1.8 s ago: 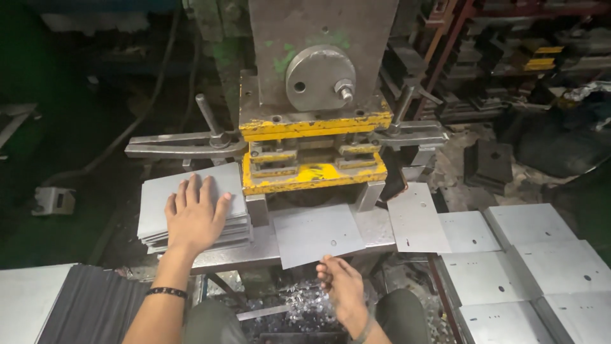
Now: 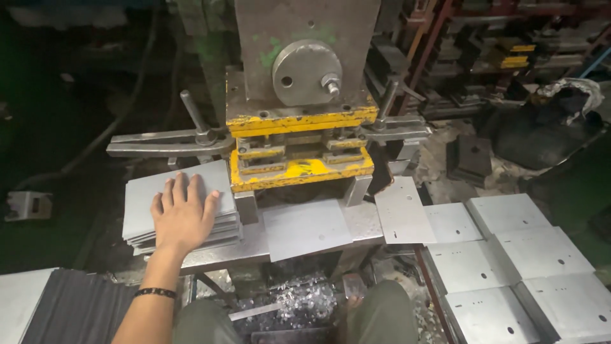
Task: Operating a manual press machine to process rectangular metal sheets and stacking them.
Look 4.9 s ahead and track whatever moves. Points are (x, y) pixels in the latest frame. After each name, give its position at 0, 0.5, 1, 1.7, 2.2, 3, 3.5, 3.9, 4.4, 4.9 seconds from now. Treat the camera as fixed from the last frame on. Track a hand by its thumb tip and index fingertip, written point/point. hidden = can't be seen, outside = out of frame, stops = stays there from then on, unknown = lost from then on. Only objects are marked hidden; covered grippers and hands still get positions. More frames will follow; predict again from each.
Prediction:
gray rectangular metal sheet: (179, 199) (179, 199) (179, 199) (168, 189) (195, 203) (302, 161) stops
left hand: (214, 196)/(192, 175) (214, 200)/(193, 180) (225, 231)/(197, 186) (189, 221)/(181, 187) (169, 180)/(164, 175) (210, 203)/(187, 179) stops

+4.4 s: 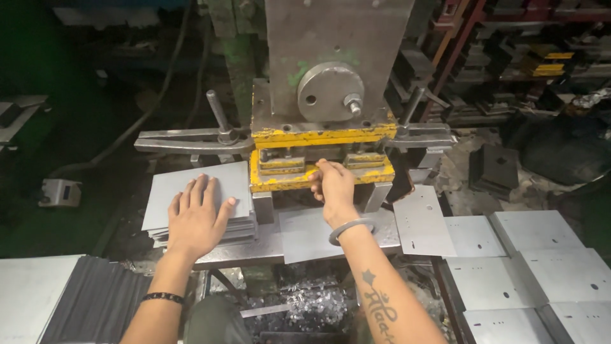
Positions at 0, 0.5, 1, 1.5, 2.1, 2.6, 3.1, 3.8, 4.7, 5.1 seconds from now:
gray rectangular metal sheet: (323, 163) (321, 163) (326, 231) (319, 233) (319, 233) (319, 233) (319, 233) (319, 233) hidden hidden
gray rectangular metal sheet: (198, 196) (198, 196) (198, 196) (216, 206) (315, 182) (319, 164) (319, 163) (317, 166) (323, 236) (321, 237)
left hand: (230, 203)/(209, 178) (230, 204)/(210, 180) (232, 207)/(210, 179) (207, 166)/(191, 173) (226, 205)/(204, 180) (228, 205)/(204, 179) (227, 206)/(204, 179) (226, 206)/(203, 180) (221, 226)/(207, 190) (204, 211)/(180, 181)
right hand: (322, 162)/(318, 164) (327, 160)/(326, 162) (336, 252)/(334, 255) (302, 254)/(294, 251) (335, 187)/(330, 190) (319, 162)/(312, 163) (319, 158)/(316, 159) (318, 155)/(319, 159) (327, 258)/(325, 263) (335, 258)/(331, 269)

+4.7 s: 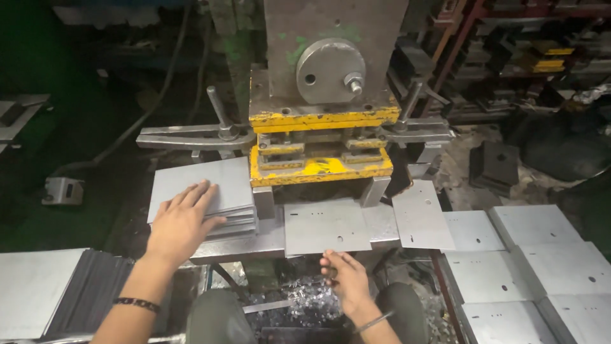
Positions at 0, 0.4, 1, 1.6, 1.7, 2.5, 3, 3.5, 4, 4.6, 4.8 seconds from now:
gray rectangular metal sheet: (200, 189) (197, 190) (202, 189) (272, 229) (302, 211) (322, 159) (322, 160) (322, 158) (322, 159) (326, 217) (327, 229)
left hand: (225, 221)/(210, 185) (208, 206)/(183, 177) (164, 184)/(169, 173) (245, 188)/(227, 209) (233, 183)/(222, 186) (224, 202)/(196, 178) (223, 202)/(195, 178) (222, 202)/(195, 177) (223, 202)/(196, 177) (231, 208)/(200, 177) (228, 218)/(213, 186)
right hand: (330, 252)/(328, 257) (338, 253)/(334, 263) (336, 254)/(331, 264) (293, 244)/(287, 242) (318, 229)/(313, 228) (317, 160)/(311, 161) (321, 155)/(318, 157) (319, 155)/(315, 161) (322, 144)/(323, 147) (332, 246)/(330, 251) (334, 253)/(331, 264)

